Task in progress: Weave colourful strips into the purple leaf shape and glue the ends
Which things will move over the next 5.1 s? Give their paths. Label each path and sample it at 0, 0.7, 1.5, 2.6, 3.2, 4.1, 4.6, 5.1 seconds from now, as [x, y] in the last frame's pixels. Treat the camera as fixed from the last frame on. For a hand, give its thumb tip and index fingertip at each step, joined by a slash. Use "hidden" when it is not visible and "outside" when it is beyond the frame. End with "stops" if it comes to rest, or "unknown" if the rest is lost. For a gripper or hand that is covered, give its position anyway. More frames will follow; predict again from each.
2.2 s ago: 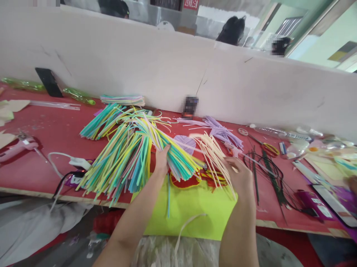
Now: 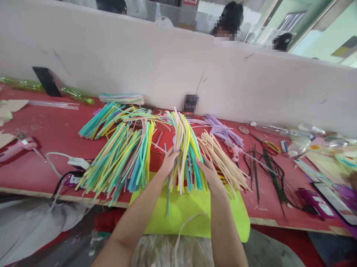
bunch of multicoloured pipe cleaners: [185, 150] [184, 150] [184, 150] [182, 152] [178, 150] [176, 150] [179, 152] [180, 152]
peach pipe cleaner: hidden hidden hidden [190, 165] [190, 168] [228, 161] hidden hidden
left hand: [180, 151]/[180, 148] [184, 154]/[182, 147] [184, 158]/[183, 147] [189, 157]/[184, 149] [187, 155]/[181, 147] [181, 150]/[177, 147] [183, 152]/[180, 148] [183, 153]/[178, 145]
right hand: [197, 159]/[194, 153] [196, 158]/[191, 152] [191, 162]/[192, 153] [193, 159]/[186, 157] [186, 163]/[187, 153] [239, 160]/[235, 161] [201, 161]/[196, 158] unknown

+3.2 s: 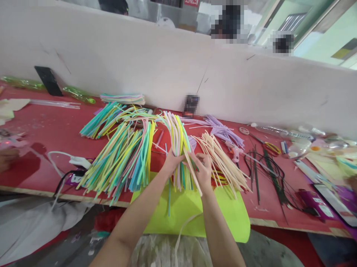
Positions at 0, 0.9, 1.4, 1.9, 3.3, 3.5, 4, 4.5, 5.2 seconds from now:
bunch of multicoloured pipe cleaners: [178, 151] [176, 150] [179, 152] [181, 152] [182, 153] [181, 152] [182, 152] [186, 154] [185, 155]
peach pipe cleaner: [191, 168] [229, 161] hidden hidden hidden hidden hidden hidden hidden
left hand: [188, 155]/[182, 147] [182, 150]/[178, 147] [184, 152]/[181, 148] [184, 153]/[179, 145] [187, 154]/[182, 146] [187, 154]/[182, 147] [186, 155]/[182, 147] [187, 151]/[187, 150] [190, 155]/[187, 152]
right hand: [187, 163]/[188, 153] [240, 160]/[235, 162] [202, 161]/[196, 158] unknown

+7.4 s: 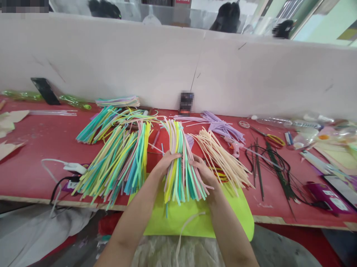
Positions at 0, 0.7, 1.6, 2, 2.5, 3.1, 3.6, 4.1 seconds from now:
left hand: [182, 155]/[183, 154] [180, 154]/[181, 155] [183, 159]/[183, 154] [179, 156]/[179, 154] [180, 155]/[181, 154] [177, 154]/[180, 157] [173, 151]/[180, 153] [172, 150]/[178, 151]

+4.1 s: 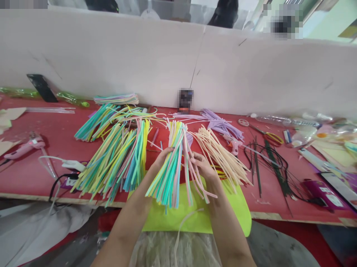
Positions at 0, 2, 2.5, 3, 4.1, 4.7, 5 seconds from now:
left hand: [171, 147]/[177, 149] [174, 149]/[180, 152] [185, 153]/[182, 147] [181, 148]/[179, 143] [175, 145]/[178, 145] [181, 149]/[182, 140] [182, 149]/[184, 144]

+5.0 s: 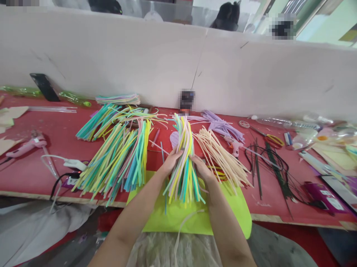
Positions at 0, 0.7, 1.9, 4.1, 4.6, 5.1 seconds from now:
bunch of multicoloured pipe cleaners: [185, 156] [183, 153] [187, 153] [191, 153] [189, 153] [178, 150]
left hand: [184, 149]/[185, 144] [186, 152]/[181, 137] [180, 149]/[184, 139] [191, 158]/[185, 139] [192, 157]/[188, 142] [183, 151]/[185, 147]

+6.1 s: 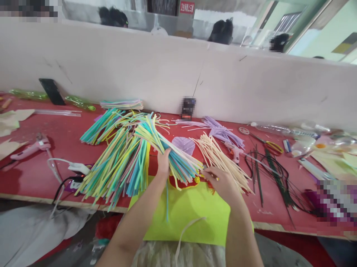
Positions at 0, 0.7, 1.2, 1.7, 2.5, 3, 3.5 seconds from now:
bunch of multicoloured pipe cleaners: [166, 151] [129, 136] [126, 145] hidden hidden hidden hidden
peach pipe cleaner: [181, 154] [225, 165] [233, 168] [234, 171] hidden hidden hidden
left hand: [170, 149]/[168, 146] [134, 135]/[125, 126] [141, 144]/[130, 135] [139, 158]/[139, 149] [137, 169]/[143, 157] [178, 154]/[179, 155] [175, 153]/[176, 154]
right hand: [205, 173]/[203, 176] [229, 167]/[227, 165] [224, 169]/[222, 168] [218, 170]/[216, 169] [204, 161]/[200, 161] [179, 133]/[178, 134] [164, 121]/[164, 122]

